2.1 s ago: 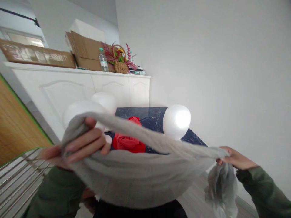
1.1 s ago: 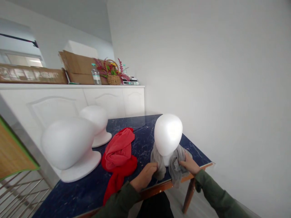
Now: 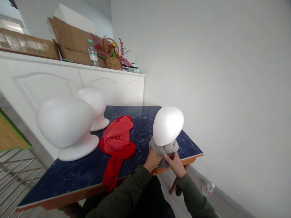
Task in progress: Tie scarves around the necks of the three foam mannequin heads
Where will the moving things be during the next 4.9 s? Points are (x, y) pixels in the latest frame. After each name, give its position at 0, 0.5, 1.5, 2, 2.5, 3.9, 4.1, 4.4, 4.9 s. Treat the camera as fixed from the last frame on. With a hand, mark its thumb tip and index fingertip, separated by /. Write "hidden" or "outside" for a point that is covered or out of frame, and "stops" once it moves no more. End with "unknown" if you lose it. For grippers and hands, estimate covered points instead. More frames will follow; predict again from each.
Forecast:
gray scarf: (164, 150) (163, 150) (168, 151) (163, 130) (161, 121) stops
coral pink scarf: (118, 134) (118, 134) (118, 134) (118, 134) (118, 134) (119, 131) (118, 131) (117, 131) (143, 161)
white foam mannequin head: (167, 127) (167, 127) (169, 123) (166, 112) (164, 105) stops
right hand: (165, 156)/(168, 154) (164, 159)/(168, 151) (176, 143)/(172, 143) unknown

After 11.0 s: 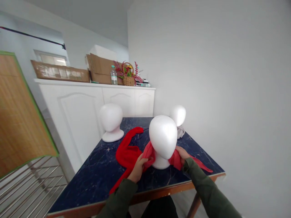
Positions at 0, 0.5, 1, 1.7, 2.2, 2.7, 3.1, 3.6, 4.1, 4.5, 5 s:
coral pink scarf: (175, 159) (167, 166) (159, 169) (156, 166) (156, 164) (158, 161) (158, 163) (159, 166) (159, 165) (162, 159) (187, 145)
white foam mannequin head: (163, 139) (163, 139) (163, 139) (163, 139) (163, 139) (163, 139) (163, 139) (163, 139) (155, 138) (166, 134) (190, 126)
left hand: (148, 159)/(151, 155) (156, 166)/(160, 161) (158, 166)/(160, 161) (157, 169)/(160, 161) (159, 168)/(161, 163) (155, 162)/(155, 163) (152, 160)/(149, 164) (150, 166)/(153, 159) (154, 163)/(153, 157) (148, 158)/(147, 153) (150, 159)/(149, 155)
right hand: (172, 148)/(171, 150) (166, 167)/(168, 162) (163, 165)/(164, 160) (153, 175)/(159, 166) (156, 174)/(158, 169) (165, 166)/(164, 163) (165, 164)/(165, 166) (172, 161)/(171, 162) (166, 155)/(167, 160) (173, 154)/(172, 157) (196, 144)/(194, 147)

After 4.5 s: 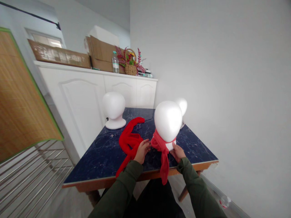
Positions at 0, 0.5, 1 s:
coral pink scarf: (162, 147) (186, 136) (185, 137)
white foam mannequin head: (168, 124) (191, 118) (191, 119)
right hand: (173, 143)/(171, 145) (194, 135)/(193, 138) (193, 136)/(193, 139)

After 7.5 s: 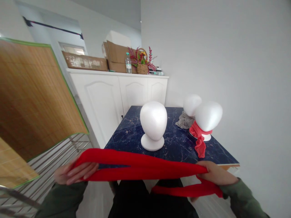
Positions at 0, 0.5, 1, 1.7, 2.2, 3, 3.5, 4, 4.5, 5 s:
bright red scarf: (152, 170) (165, 84) (168, 131) (172, 144) (171, 142) (156, 145) (154, 141) (153, 140) (151, 142) (152, 140)
right hand: (200, 175)/(196, 173) (181, 88)/(182, 92) (166, 124)/(168, 125) (159, 144)/(158, 142) (159, 142)/(159, 143) (157, 141)/(160, 139) (157, 143)/(157, 143) (166, 141)/(164, 139) (166, 142)/(164, 141) (165, 142)/(164, 143)

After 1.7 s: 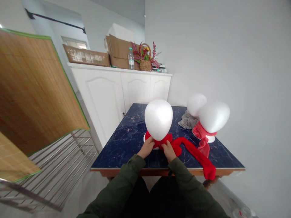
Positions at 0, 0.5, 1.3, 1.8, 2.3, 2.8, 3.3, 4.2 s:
bright red scarf: (175, 144) (174, 142) (158, 144) (156, 140) (155, 139) (152, 141) (154, 140) (155, 140)
left hand: (154, 143)/(159, 136) (155, 141)/(156, 138) (157, 143)/(159, 140) (153, 139)/(153, 137) (139, 132)/(140, 129) (136, 139)/(136, 134) (159, 152)/(161, 146) (148, 143)/(147, 133)
right hand: (161, 144)/(160, 141) (161, 142)/(161, 142) (160, 140)/(162, 138) (159, 143)/(159, 142) (169, 141)/(167, 139) (168, 141)/(167, 141) (167, 142)/(166, 143) (166, 141)/(166, 138)

